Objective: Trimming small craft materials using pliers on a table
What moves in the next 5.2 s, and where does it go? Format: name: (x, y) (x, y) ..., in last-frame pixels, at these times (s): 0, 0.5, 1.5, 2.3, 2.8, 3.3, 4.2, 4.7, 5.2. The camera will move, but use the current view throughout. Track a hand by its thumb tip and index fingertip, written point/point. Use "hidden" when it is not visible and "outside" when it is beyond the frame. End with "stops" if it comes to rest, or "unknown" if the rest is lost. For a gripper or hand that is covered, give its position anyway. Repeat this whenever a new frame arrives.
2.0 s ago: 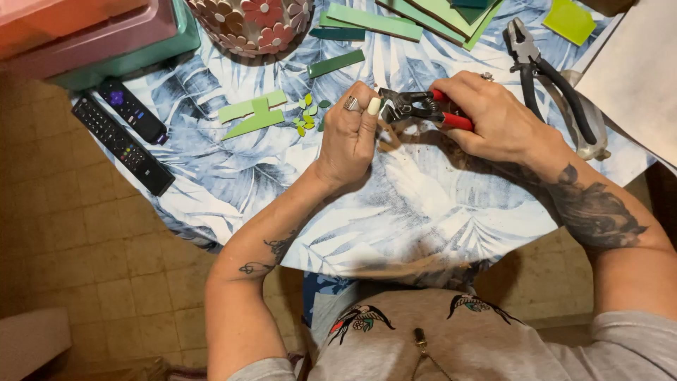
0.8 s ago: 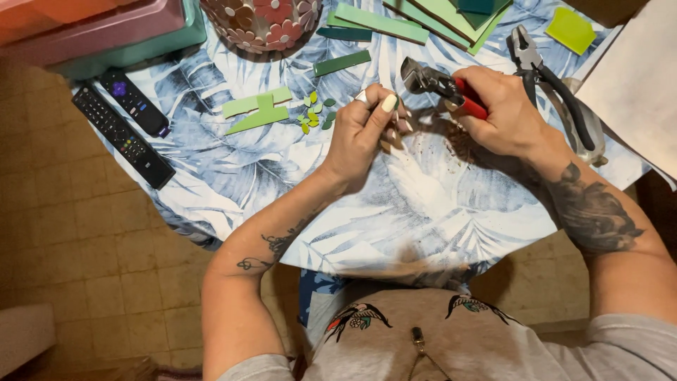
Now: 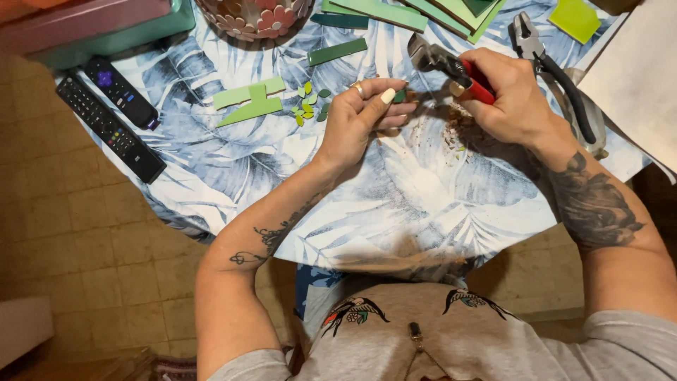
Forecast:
red-handled tile nippers: (452, 68) (476, 46) (544, 51) (610, 209) (575, 179) (555, 162) (543, 162) (449, 57) (428, 95)
small dark green tile piece: (399, 95) (403, 100) (324, 94) stops
dark green tile strip with brown back: (337, 51) (337, 51) (337, 51) (337, 51) (337, 51) (337, 51) (350, 46) (364, 106) (362, 114)
pile of tile chips: (457, 131) (457, 131) (457, 131) (477, 123) (487, 119) (462, 138) stops
left hand: (390, 94)/(403, 84) (411, 110)/(407, 91) (337, 153)/(319, 107) (511, 143)/(500, 86) (459, 177)/(485, 137) (351, 77)/(356, 65) (326, 53)/(344, 32) (362, 106)/(375, 104) (358, 110)/(376, 112)
right hand: (459, 94)/(460, 72) (461, 76)/(467, 63) (514, 99)/(505, 69) (564, 232)/(542, 206) (527, 204)/(528, 171) (502, 189)/(503, 168) (506, 186)/(500, 163) (466, 75)/(459, 56) (467, 109)/(443, 74)

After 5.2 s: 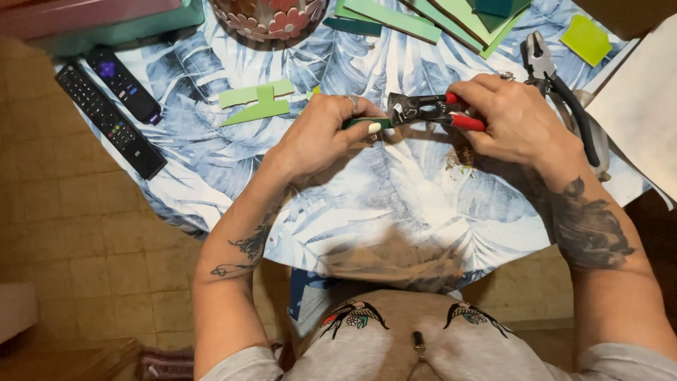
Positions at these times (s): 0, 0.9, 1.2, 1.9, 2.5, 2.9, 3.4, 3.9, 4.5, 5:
red-handled tile nippers: (436, 110) (433, 121) (433, 123) (454, 84) (522, 67) (513, 66) (457, 88) (441, 106) stops
dark green tile strip with brown back: (368, 124) (372, 130) (373, 132) (356, 102) (342, 78) stops
small dark green tile piece: hidden hidden hidden hidden (470, 140) (439, 122) (394, 95) (393, 98) (396, 99) (398, 102)
left hand: (366, 122)/(384, 125) (374, 128)/(384, 129) (375, 127)/(384, 133) (371, 102)/(379, 92) (448, 138)/(456, 122) (472, 142)/(469, 134) (388, 102)/(397, 86) (390, 101)/(393, 90) stops
right hand: (473, 126)/(452, 90) (473, 136)/(456, 99) (473, 137)/(457, 103) (493, 101)/(480, 74) (514, 80)/(515, 69) (506, 74)/(521, 69) (479, 115)/(471, 81) (468, 130)/(453, 93) (469, 129)/(454, 86) (467, 128)/(451, 88)

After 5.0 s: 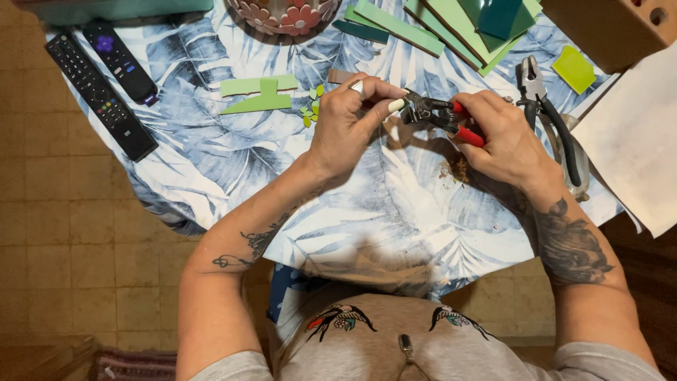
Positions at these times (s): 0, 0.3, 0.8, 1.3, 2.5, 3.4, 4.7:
red-handled tile nippers: (442, 114) (443, 117) (442, 121) (442, 120) (441, 126) (439, 129) (438, 134)
small dark green tile piece: (405, 103) (405, 104) (403, 110) (404, 110) (399, 119) (399, 125) (395, 131)
left hand: (396, 101)/(403, 95) (397, 103)/(402, 95) (397, 110)/(399, 115) (395, 110)/(399, 118) (395, 118)/(400, 132) (386, 126)/(383, 130) (385, 133)/(376, 135)
right hand: (465, 138)/(453, 97) (468, 139)/(453, 104) (463, 143)/(450, 110) (461, 143)/(450, 106) (456, 142)/(450, 122) (462, 155)/(447, 113) (462, 158)/(444, 115)

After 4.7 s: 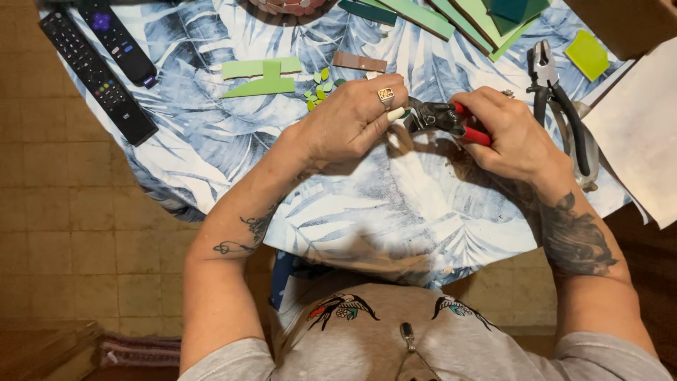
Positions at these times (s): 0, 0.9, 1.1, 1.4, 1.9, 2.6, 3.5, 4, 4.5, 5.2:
red-handled tile nippers: (447, 119) (448, 119) (448, 119) (447, 118) (465, 98) (502, 118) (476, 125) (452, 104) (446, 110) (445, 113)
small dark green tile piece: (406, 112) (407, 113) (406, 112) (404, 113) (410, 112) (426, 109) (417, 110) (408, 93) (409, 100) (406, 104)
left hand: (396, 115)/(386, 117) (395, 114)/(388, 120) (397, 111)/(385, 120) (397, 109)/(385, 117) (407, 109)/(394, 127) (421, 105)/(427, 125) (413, 109)/(411, 119) (406, 86)/(397, 108) (403, 92)/(395, 105) (402, 98)/(393, 108)
right hand: (471, 144)/(454, 98) (477, 138)/(464, 118) (476, 138)/(461, 115) (470, 139)/(452, 106) (472, 118)/(465, 104) (459, 152)/(465, 132) (448, 145)/(447, 130) (478, 127)/(466, 98) (471, 137)/(459, 97) (469, 138)/(455, 99)

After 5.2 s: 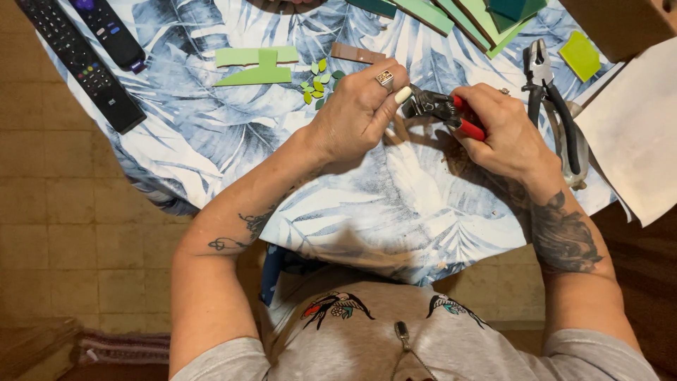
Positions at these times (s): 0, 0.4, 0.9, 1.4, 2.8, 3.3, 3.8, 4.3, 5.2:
left hand: (405, 91)/(394, 102) (402, 92)/(397, 105) (402, 95)/(396, 110) (403, 98)/(415, 130) (404, 92)/(402, 99) (404, 92)/(397, 103) (404, 99)/(397, 108) (406, 97)/(396, 116) (400, 103)/(392, 105)
right hand: (466, 135)/(454, 95) (466, 134)/(456, 103) (467, 137)/(455, 108) (471, 135)/(466, 119) (463, 134)/(454, 100) (466, 137)/(455, 99) (465, 138)/(455, 104) (468, 136)/(457, 108) (466, 141)/(451, 97)

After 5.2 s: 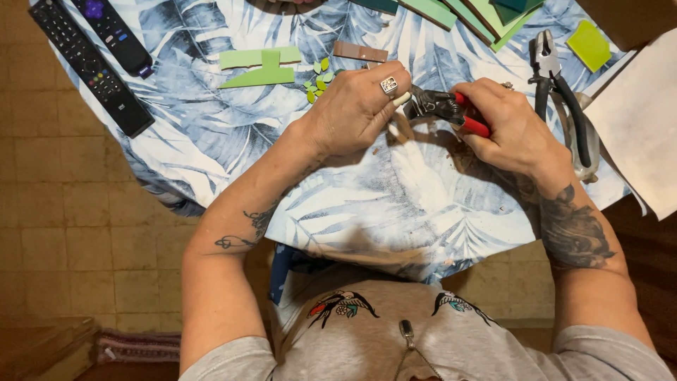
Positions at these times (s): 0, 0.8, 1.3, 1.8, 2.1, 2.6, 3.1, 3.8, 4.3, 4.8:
red-handled tile nippers: (446, 107) (450, 103) (450, 105) (450, 104) (450, 104) (448, 104) (449, 104) (451, 100) (470, 76) (486, 67)
left hand: (401, 98)/(394, 100) (404, 92)/(401, 101) (404, 94)/(402, 112) (403, 90)/(399, 107) (404, 92)/(396, 105) (404, 95)/(399, 104) (401, 96)/(395, 107) (404, 93)/(402, 107) (408, 87)/(389, 86) (364, 36)/(364, 38)
right hand: (471, 135)/(454, 91) (472, 132)/(460, 91) (476, 134)/(463, 97) (482, 125)/(480, 112) (473, 130)/(459, 88) (473, 133)/(460, 91) (477, 130)/(460, 94) (478, 127)/(465, 104) (473, 101)/(473, 82) (488, 95)/(485, 77)

